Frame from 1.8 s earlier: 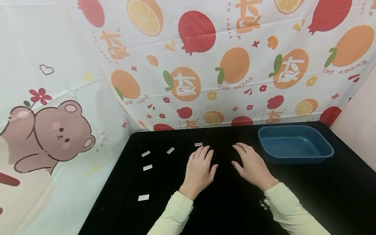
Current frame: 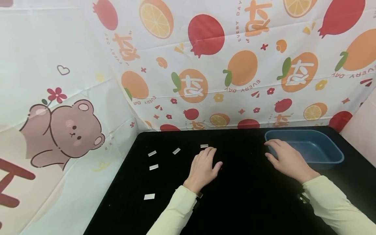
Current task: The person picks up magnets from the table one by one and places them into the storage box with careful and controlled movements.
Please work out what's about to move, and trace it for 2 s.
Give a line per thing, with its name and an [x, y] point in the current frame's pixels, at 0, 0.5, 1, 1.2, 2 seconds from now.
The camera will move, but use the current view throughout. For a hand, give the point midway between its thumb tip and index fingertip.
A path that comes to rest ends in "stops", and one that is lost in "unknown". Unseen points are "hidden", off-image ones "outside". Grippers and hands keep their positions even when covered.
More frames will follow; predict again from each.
left hand: [209, 155] [214, 155] [219, 155] [221, 154] [230, 155]
right hand: [257, 150] [265, 148] [276, 146] [283, 145] [302, 144]

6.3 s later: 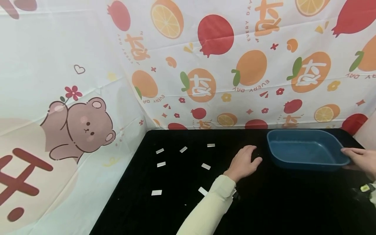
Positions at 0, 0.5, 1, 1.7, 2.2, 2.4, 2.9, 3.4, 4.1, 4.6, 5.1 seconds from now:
blue plastic storage box: hidden [298, 146] [290, 144] [274, 143] [263, 143] [258, 143] [252, 144] stops
left hand: [250, 152] [244, 151] [234, 148] [223, 149] [216, 149] [214, 149] [210, 147] [210, 146] stops

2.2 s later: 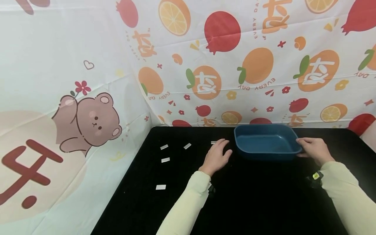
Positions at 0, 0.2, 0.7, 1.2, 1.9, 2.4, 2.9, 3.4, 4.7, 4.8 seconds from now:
blue plastic storage box: [267, 142] [262, 142] [256, 142] stops
left hand: [220, 146] [218, 146] [215, 144] [214, 143] [212, 144] [213, 144] [211, 142] [208, 140] [191, 140] [187, 138]
right hand: [288, 141] [283, 140] [276, 141] [274, 141] stops

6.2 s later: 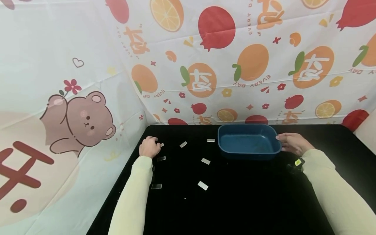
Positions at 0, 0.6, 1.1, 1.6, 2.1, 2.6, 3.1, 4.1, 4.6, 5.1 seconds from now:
small silver rectangular magnet: [161, 145] [161, 145] [160, 145] [160, 146] [160, 143] [172, 135] [181, 131] [192, 131] [202, 131] [206, 132]
left hand: [147, 142] [147, 146] [147, 145] [147, 147] [148, 146] [161, 137] [170, 133] [181, 132] [190, 132] [195, 133]

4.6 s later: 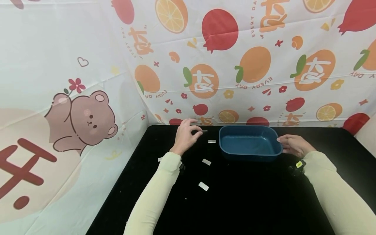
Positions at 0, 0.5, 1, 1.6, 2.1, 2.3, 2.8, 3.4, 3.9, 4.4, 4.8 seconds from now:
small silver rectangular magnet: [204, 131] [208, 132] [211, 131] [216, 131] [222, 132] [223, 132] [226, 131] [229, 133] [232, 132] [234, 132] [240, 133]
left hand: [192, 132] [196, 134] [199, 133] [204, 132] [209, 133] [211, 133] [214, 131] [217, 133] [220, 133] [223, 132] [230, 133]

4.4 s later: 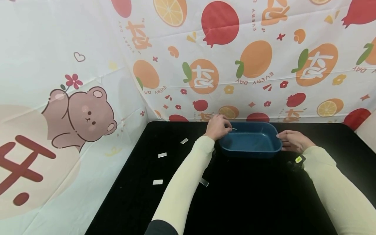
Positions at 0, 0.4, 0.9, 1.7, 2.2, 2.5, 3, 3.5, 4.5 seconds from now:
small silver rectangular magnet: [234, 129] [241, 130] [243, 133] [245, 135] [244, 136] [243, 138] [242, 145] stops
left hand: [223, 129] [230, 130] [233, 133] [238, 133] [237, 133] [236, 134] [236, 132] [238, 128] [216, 125]

